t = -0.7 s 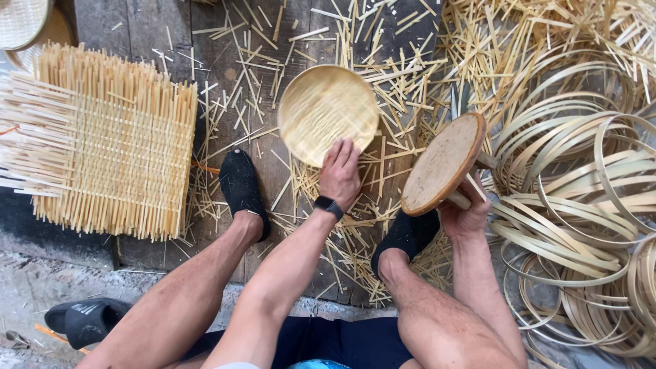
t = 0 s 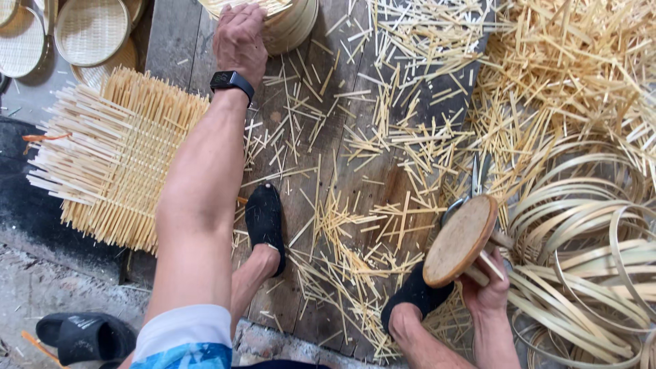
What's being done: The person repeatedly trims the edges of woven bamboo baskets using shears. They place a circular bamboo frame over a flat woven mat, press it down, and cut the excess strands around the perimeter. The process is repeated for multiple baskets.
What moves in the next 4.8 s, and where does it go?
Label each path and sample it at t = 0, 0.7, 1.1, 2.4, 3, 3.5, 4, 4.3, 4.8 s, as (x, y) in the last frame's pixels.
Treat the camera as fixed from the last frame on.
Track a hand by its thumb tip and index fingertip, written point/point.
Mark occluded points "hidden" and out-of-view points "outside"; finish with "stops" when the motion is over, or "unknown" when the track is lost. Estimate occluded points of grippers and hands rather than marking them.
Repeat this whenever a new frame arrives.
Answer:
round woven bamboo basket: (246, 4) (246, 19) stops
small round wooden stool: (461, 241) (436, 237) (388, 209) hidden hidden hidden hidden hidden hidden
flat woven bamboo mat: (131, 164) (131, 164) (131, 164) (379, 200) (382, 197) (384, 211) stops
thin bamboo hoop: hidden hidden hidden hidden hidden outside (479, 293) (443, 332) (445, 199)
left hand: (256, 22)/(266, 16) (337, 119)/(331, 89) (335, 183)/(330, 170) (380, 274)/(396, 254) (359, 256)/(391, 220) (410, 231)/(401, 181) (414, 233)/(430, 217) (410, 215)/(430, 242) (338, 170)/(356, 191)
right hand: (494, 253)/(479, 240) (470, 240)/(454, 221) (431, 217)/(422, 206) (427, 234)/(430, 221) (467, 229)/(484, 222) (619, 294)/(624, 293) (544, 283)/(561, 256) (455, 257)/(462, 250) (570, 235)/(522, 236)

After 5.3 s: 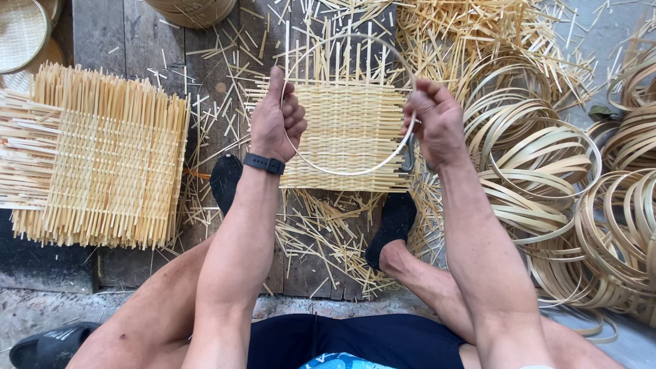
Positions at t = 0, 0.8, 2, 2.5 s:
thin bamboo hoop: (348, 104) (335, 134) (338, 137) (345, 137)
left hand: (277, 75)/(290, 94) (291, 133)/(286, 128) (300, 119)/(293, 114) (338, 97)/(336, 96)
right hand: (415, 95)/(406, 97) (379, 134)/(381, 122) (358, 154)/(373, 123) (323, 180)/(324, 142)

